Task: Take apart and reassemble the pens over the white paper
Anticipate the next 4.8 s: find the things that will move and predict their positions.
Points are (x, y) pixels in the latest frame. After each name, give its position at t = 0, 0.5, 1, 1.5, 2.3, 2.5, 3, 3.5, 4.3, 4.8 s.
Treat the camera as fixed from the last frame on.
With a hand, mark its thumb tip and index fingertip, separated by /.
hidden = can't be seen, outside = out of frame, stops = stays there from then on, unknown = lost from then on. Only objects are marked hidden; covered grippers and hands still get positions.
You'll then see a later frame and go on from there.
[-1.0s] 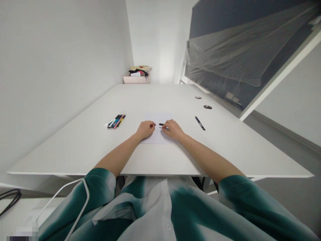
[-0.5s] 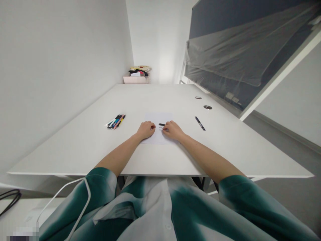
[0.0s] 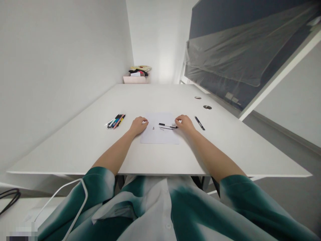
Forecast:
left hand: (147, 123)/(147, 122) (143, 123)/(142, 121) (143, 123)/(142, 121) (142, 123)/(142, 121) (142, 124)/(142, 121) (142, 124)/(142, 121) (153, 126)/(154, 122) (160, 133)/(163, 129) (157, 129)/(159, 131) (157, 128)/(159, 130)
right hand: (176, 121)/(174, 122) (180, 123)/(178, 122) (179, 123)/(179, 122) (180, 123)/(179, 122) (180, 123)/(179, 122) (180, 123)/(179, 122) (177, 123)/(175, 121) (167, 129)/(163, 129) (167, 128)/(166, 129) (165, 129)/(163, 130)

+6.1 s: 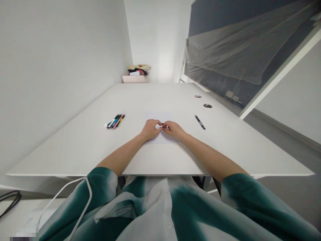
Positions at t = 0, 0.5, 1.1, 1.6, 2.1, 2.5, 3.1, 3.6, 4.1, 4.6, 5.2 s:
white pen barrel with black grip: (162, 124) (162, 124) (162, 124) (162, 124) (162, 124) (162, 124) (162, 124) (169, 124) (177, 122) (177, 121) (171, 124)
thin pen ink refill: (165, 127) (167, 127) (165, 127) (164, 126) (162, 127) (161, 127) (161, 126) (159, 124) (156, 122) (156, 121) (157, 125)
left hand: (160, 128)/(161, 126) (153, 128)/(155, 128) (158, 128)/(159, 128) (158, 128)/(159, 127) (160, 128)/(162, 128) (160, 128)/(161, 129) (157, 127)/(158, 128) (157, 125)/(158, 126) (152, 123)/(153, 124) (151, 123)/(152, 123) (155, 126)/(156, 126)
right hand: (164, 129)/(162, 129) (167, 128)/(164, 128) (165, 128)/(163, 129) (167, 128)/(164, 129) (165, 128)/(163, 130) (165, 129)/(161, 130) (170, 123)/(168, 123) (170, 125)/(167, 125) (178, 124)/(175, 123) (177, 123)/(175, 123) (172, 126)/(169, 125)

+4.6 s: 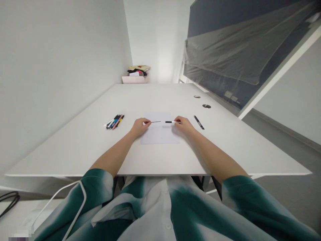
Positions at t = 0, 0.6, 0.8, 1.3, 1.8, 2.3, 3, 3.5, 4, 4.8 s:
white pen barrel with black grip: (173, 122) (167, 124) (166, 124) (165, 125) (165, 125) stops
left hand: (150, 124)/(151, 124) (154, 126)/(155, 127) stops
right hand: (176, 124)/(173, 123) (171, 126)/(168, 125) (169, 127)/(166, 126) (167, 127)/(165, 125) (167, 127)/(165, 125) (167, 127)/(165, 125) (165, 127)/(163, 127) (164, 129)/(163, 126) (164, 128)/(163, 130) (165, 129)/(162, 126)

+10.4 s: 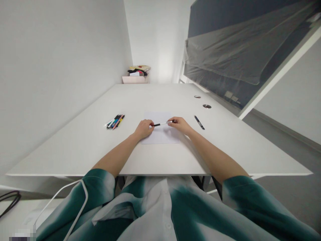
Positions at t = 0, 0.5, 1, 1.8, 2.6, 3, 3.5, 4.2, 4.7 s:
white pen barrel with black grip: (164, 123) (165, 123) (170, 121) (180, 118) (179, 116) (178, 117) (179, 117) (173, 123) (173, 123)
small pen tip cone: hidden hidden hidden (169, 120) (166, 121) (167, 121) (168, 119) (164, 127) (165, 126)
left hand: (153, 127)/(154, 127) (155, 128)/(157, 128) (159, 128)/(160, 128) (156, 131)/(154, 126) (156, 131)/(154, 126) (156, 131)/(154, 126) (156, 132)/(155, 126) stops
right hand: (167, 124)/(167, 123) (167, 121)/(167, 121) (165, 122)/(167, 121) (171, 117)/(171, 119) (192, 105)/(177, 114) (191, 105)/(181, 116) (179, 108)/(174, 117) (167, 124)/(169, 126) (167, 124)/(168, 127)

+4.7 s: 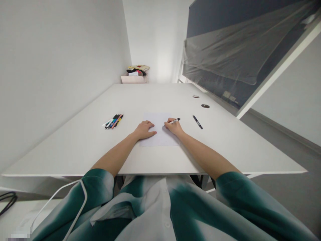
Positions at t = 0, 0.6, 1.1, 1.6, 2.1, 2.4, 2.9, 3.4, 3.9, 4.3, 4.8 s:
white pen barrel with black grip: (172, 123) (178, 119) (172, 121) (166, 120) (168, 119) (168, 119) (163, 123) (159, 129) (159, 130) (172, 122) (197, 122)
small pen tip cone: (164, 126) (167, 119) (160, 124) (156, 124) hidden hidden hidden hidden hidden hidden hidden
left hand: (156, 133)/(154, 127) (155, 131)/(153, 126) (159, 127)/(161, 123) (157, 126)/(158, 126) (157, 126)/(158, 125) (157, 125)/(157, 125) (153, 125)/(154, 124) (150, 125)/(151, 127) (151, 125)/(152, 127) (150, 125)/(151, 117) (151, 125)/(151, 119)
right hand: (165, 124)/(167, 127) (169, 116)/(172, 120) (164, 120)/(163, 123) (178, 109)/(166, 118) (178, 110)/(168, 117) (178, 110)/(168, 117) (167, 118)/(161, 123) (163, 131)/(164, 133) (163, 133)/(166, 135) (174, 125)/(177, 127) (198, 121)/(198, 124)

